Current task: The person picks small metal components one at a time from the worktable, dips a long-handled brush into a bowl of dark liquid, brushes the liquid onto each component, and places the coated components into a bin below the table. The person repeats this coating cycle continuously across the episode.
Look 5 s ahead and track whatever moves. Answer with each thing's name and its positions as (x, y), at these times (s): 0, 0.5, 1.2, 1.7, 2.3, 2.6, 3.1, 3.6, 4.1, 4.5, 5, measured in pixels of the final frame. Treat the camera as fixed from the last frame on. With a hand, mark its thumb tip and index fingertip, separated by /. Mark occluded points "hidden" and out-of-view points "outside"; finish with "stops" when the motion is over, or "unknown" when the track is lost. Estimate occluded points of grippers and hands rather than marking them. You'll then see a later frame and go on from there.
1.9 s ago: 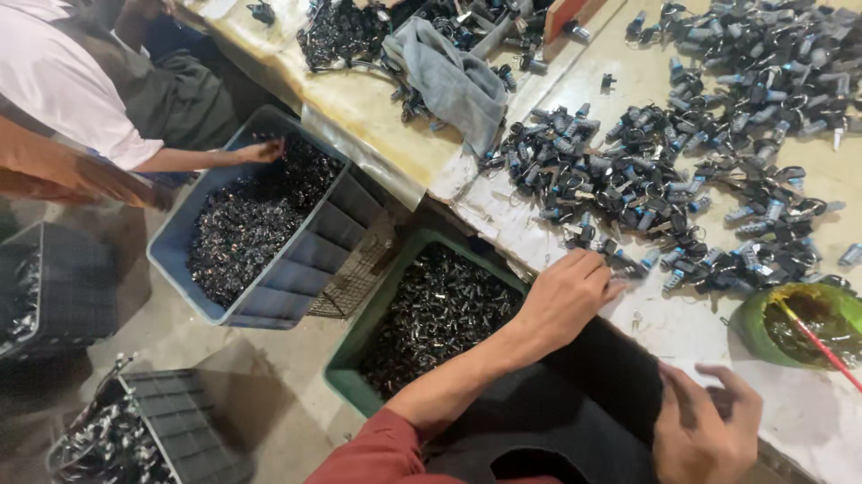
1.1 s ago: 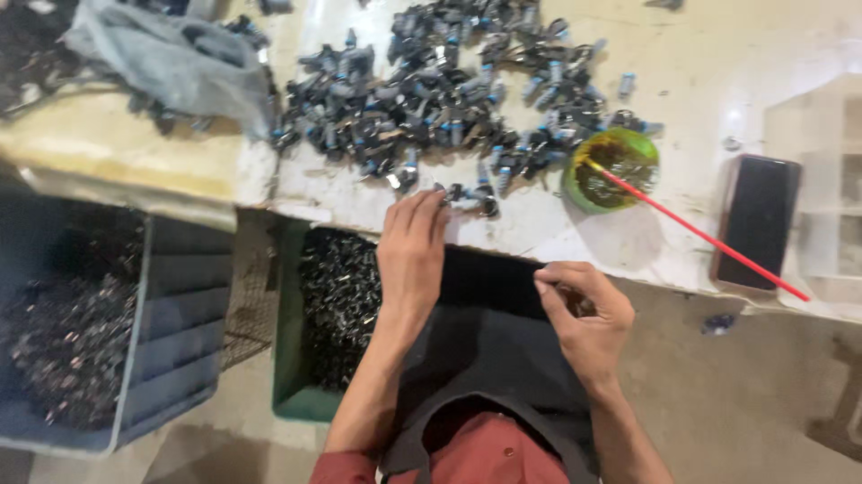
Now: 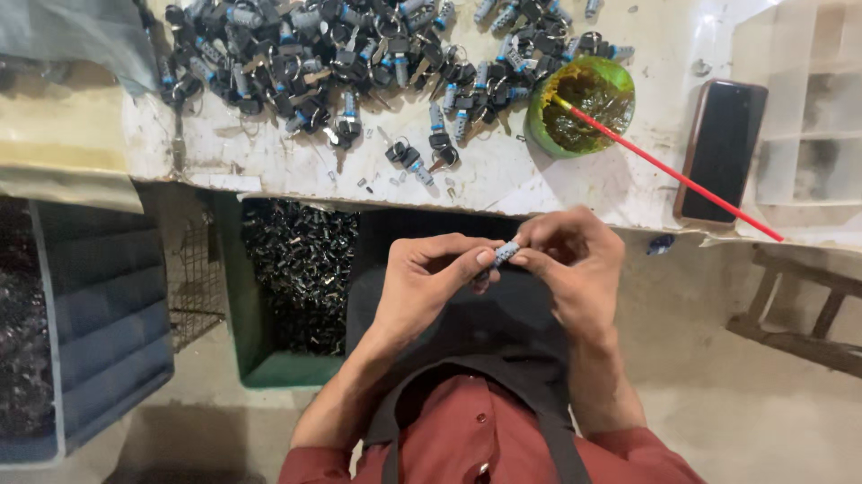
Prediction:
red long-handled brush: (667, 168) (667, 168) (627, 235) (710, 213) (665, 158) stops
lock cylinder with black keys: (501, 255) (516, 242) (481, 209) (455, 222) hidden hidden hidden hidden hidden hidden hidden
lock cylinder with black keys: (409, 161) (409, 161) (409, 161) (409, 161) (409, 159) (386, 186) (336, 170) (334, 179) (422, 238) (417, 216) (425, 223)
left hand: (485, 253)/(498, 244) (499, 256)/(505, 225) (484, 224)/(472, 196) (447, 235)/(433, 210) (393, 182)/(393, 162) (381, 182)/(381, 156) (332, 156)/(322, 130) (350, 181)/(348, 141) (429, 240)/(425, 209) (425, 228)/(419, 199) (443, 229)/(430, 205)
right hand: (516, 253)/(527, 236) (595, 213)/(595, 190) (690, 249)/(663, 242) (751, 240)/(709, 228) (480, 226)/(491, 190) (722, 252)/(728, 242) (826, 184)/(836, 155) (634, 74)/(635, 50) (510, 167)/(501, 154) (534, 194)/(519, 148) (538, 173)/(542, 158)

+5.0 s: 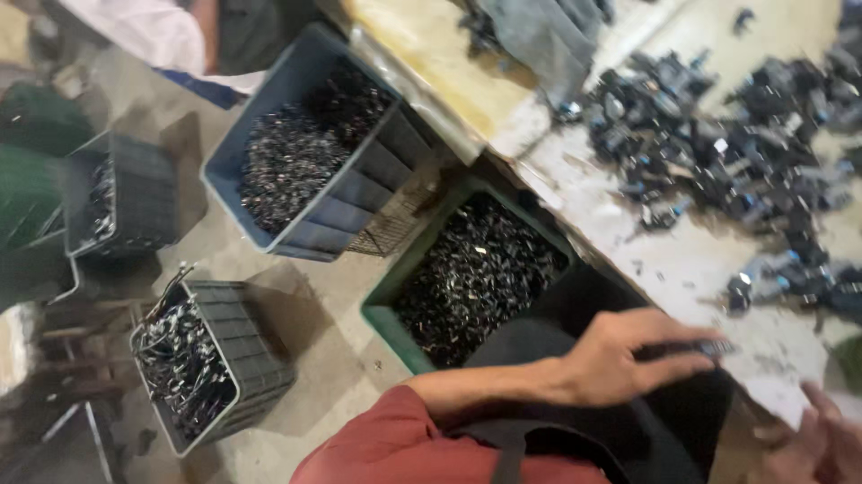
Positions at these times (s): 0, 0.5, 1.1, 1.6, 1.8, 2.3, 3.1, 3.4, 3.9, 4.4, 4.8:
lock cylinder with black keys: (708, 350) (744, 383) (762, 406) (782, 417) (784, 422) (782, 374) hidden hidden hidden hidden hidden
lock cylinder with black keys: (738, 289) (738, 289) (738, 289) (738, 289) (738, 289) (738, 289) (738, 289) (769, 259) (706, 244) (721, 325) (733, 333)
left hand: (702, 365)/(708, 338) (727, 397)/(740, 368) (741, 417)/(768, 392) (726, 415)/(784, 409) (724, 406)/(755, 392) (736, 378)/(749, 349) (653, 299)/(658, 263) (755, 294)/(782, 271) (713, 268)/(723, 243) (715, 332)/(737, 325) (725, 351)/(752, 325)
right hand: (799, 397)/(816, 388) (785, 417)/(780, 409) (766, 413)/(785, 410) (754, 421)/(774, 418) (814, 456)/(836, 441) outside outside (731, 390)/(785, 374) (802, 390)/(832, 377) (808, 393)/(817, 389) (789, 397)/(816, 377)

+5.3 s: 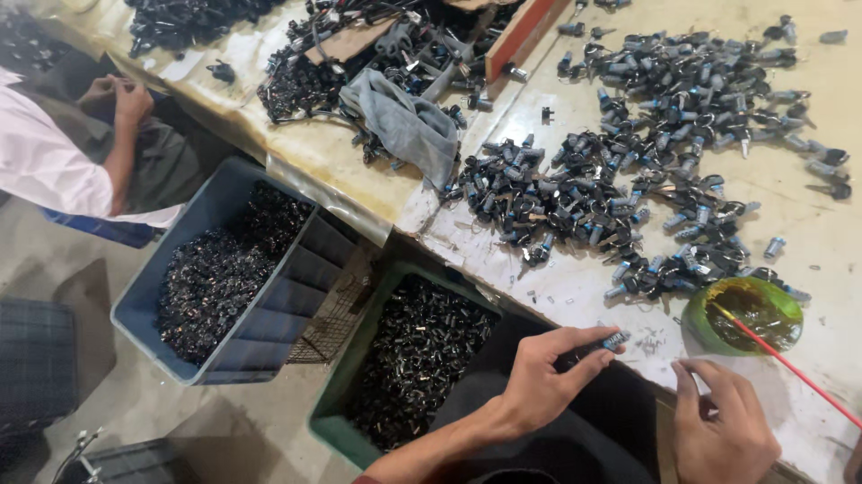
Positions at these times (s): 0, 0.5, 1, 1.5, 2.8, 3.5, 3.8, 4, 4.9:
red long-handled brush: (789, 366) (789, 366) (789, 366) (789, 366) outside outside stops
lock cylinder with black keys: (610, 342) (623, 369) (645, 399) (648, 400) (638, 373) hidden hidden hidden hidden
lock cylinder with black keys: hidden hidden hidden hidden hidden hidden (561, 312) (572, 348) (642, 405)
left hand: (607, 358)/(613, 330) (621, 383)/(621, 356) (637, 410)/(643, 379) (637, 406)/(648, 384) (635, 387)/(635, 357) (618, 316)/(613, 298) (566, 309)/(565, 302) (564, 331)/(581, 331) (636, 416)/(636, 383)
right hand: (678, 370)/(686, 368) (701, 392)/(700, 368) (676, 420)/(698, 405) (659, 416)/(673, 413) outside (665, 417)/(681, 401) (689, 399)/(697, 392) (687, 391)/(691, 385) (667, 422)/(674, 414)

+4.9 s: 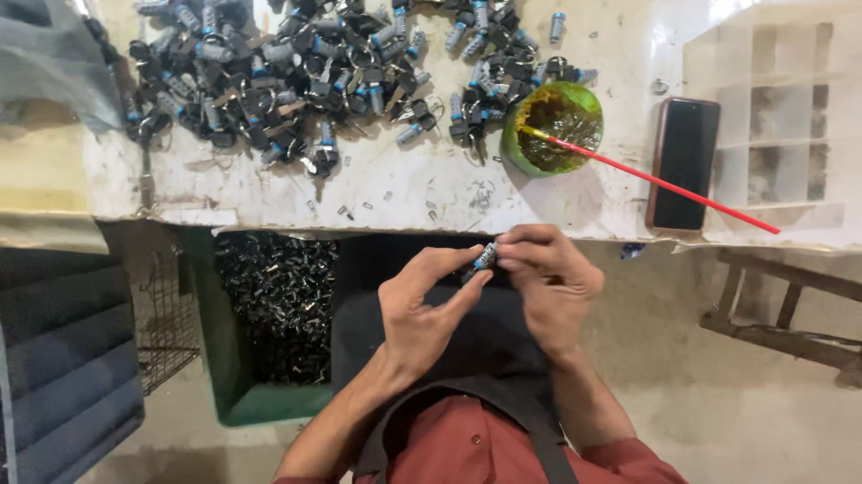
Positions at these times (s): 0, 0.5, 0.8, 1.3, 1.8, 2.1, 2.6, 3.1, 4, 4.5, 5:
red long-handled brush: (653, 180) (653, 180) (653, 180) (653, 180) (653, 180) (653, 180) (653, 180) (653, 180) (662, 237) (626, 203) (626, 203)
lock cylinder with black keys: (483, 258) (491, 261) (495, 259) (492, 259) (421, 230) (443, 236) (484, 267) (479, 266) (451, 249) hidden hidden
lock cylinder with black keys: (416, 126) (416, 126) (416, 126) (416, 126) (416, 126) (416, 126) (416, 126) (416, 126) (416, 126) (416, 126) (411, 251)
left hand: (482, 275)/(470, 244) (484, 280)/(478, 255) (488, 278)/(484, 253) (487, 279)/(480, 249) (428, 246)/(420, 222) (441, 252)/(435, 223) (484, 284)/(475, 255) (472, 278)/(467, 252) (439, 266)/(426, 241) (410, 188)/(393, 159) (406, 233)/(403, 225)
right hand: (508, 257)/(512, 248) (504, 261)/(515, 253) (507, 259)/(523, 250) (507, 262)/(514, 254) (546, 223)/(549, 213) (496, 249)/(495, 221) (500, 263)/(505, 254) (540, 237)/(558, 210) (684, 246)/(637, 239) (512, 243)/(535, 209) (505, 269)/(503, 258)

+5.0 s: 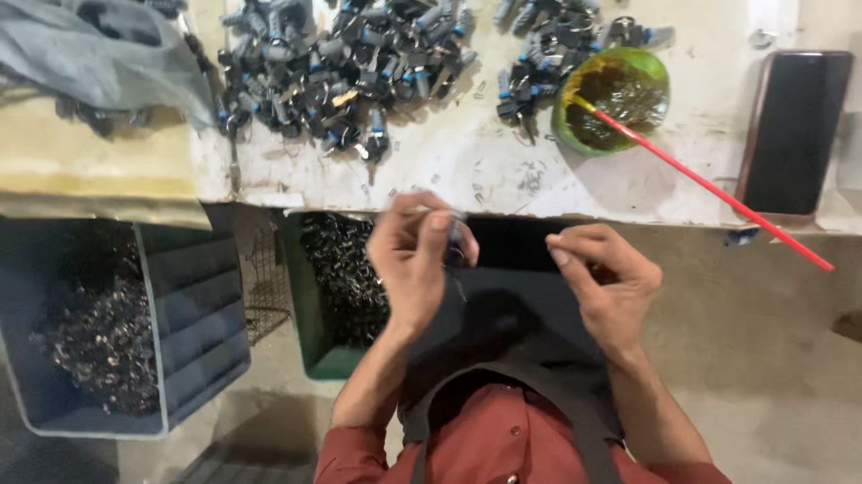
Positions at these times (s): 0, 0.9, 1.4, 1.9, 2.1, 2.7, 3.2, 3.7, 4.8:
red long-handled brush: (703, 183) (703, 183) (703, 183) (625, 91) (659, 219) (757, 186) (728, 155) stops
lock cylinder with black keys: (453, 231) (523, 259) (532, 256) (485, 212) (484, 216) (433, 228) hidden hidden hidden
lock cylinder with black keys: (374, 138) (374, 138) (374, 138) (374, 138) (374, 138) (374, 138) (393, 132) hidden (505, 245)
left hand: (450, 213)/(449, 205) (519, 266)/(537, 261) (531, 272)/(530, 254) (489, 224)/(492, 190) (486, 233)/(475, 208) (434, 239)/(418, 219) (408, 143)/(387, 122) (440, 189)/(426, 170) (486, 247)/(490, 231)
right hand: (559, 251)/(556, 240) (544, 264)/(554, 256) (560, 258)/(567, 247) (705, 169)/(684, 170) (739, 217)/(700, 218) (815, 217)/(767, 202) (546, 209)/(568, 160) (558, 259)/(559, 248) (551, 265)/(558, 247)

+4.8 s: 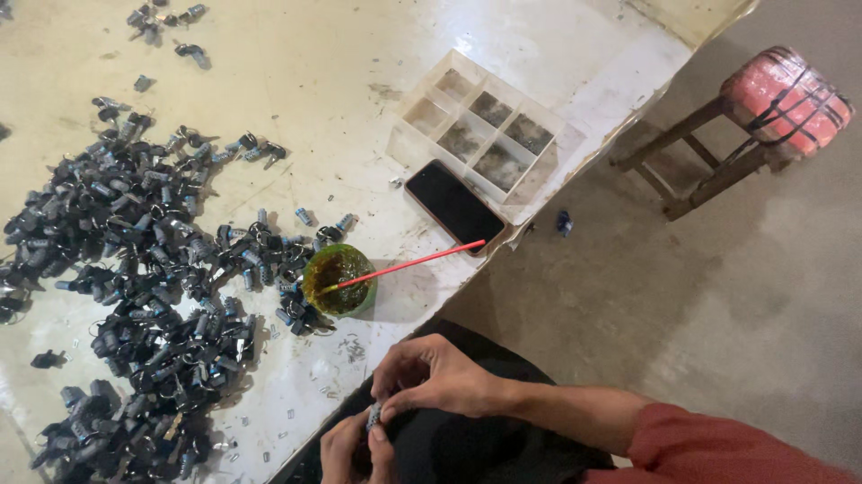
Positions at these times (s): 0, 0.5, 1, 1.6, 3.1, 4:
red long-handled brush: (401, 266) (429, 272) (438, 304) (354, 291) stops
lock cylinder with black keys: (374, 415) (354, 410) (353, 405) (348, 414) hidden hidden
lock cylinder with black keys: hidden hidden hidden hidden (241, 456) (379, 415)
left hand: (375, 425)/(367, 412) (359, 418)/(334, 402) (358, 416)/(329, 406) (354, 429)/(326, 425) (258, 456)/(235, 450) (388, 429)/(355, 414)
right hand: (389, 408)/(383, 392) (473, 249)/(458, 268) (502, 259)/(488, 278) (420, 285)/(423, 285) (375, 330)/(372, 325) (396, 391)/(392, 386)

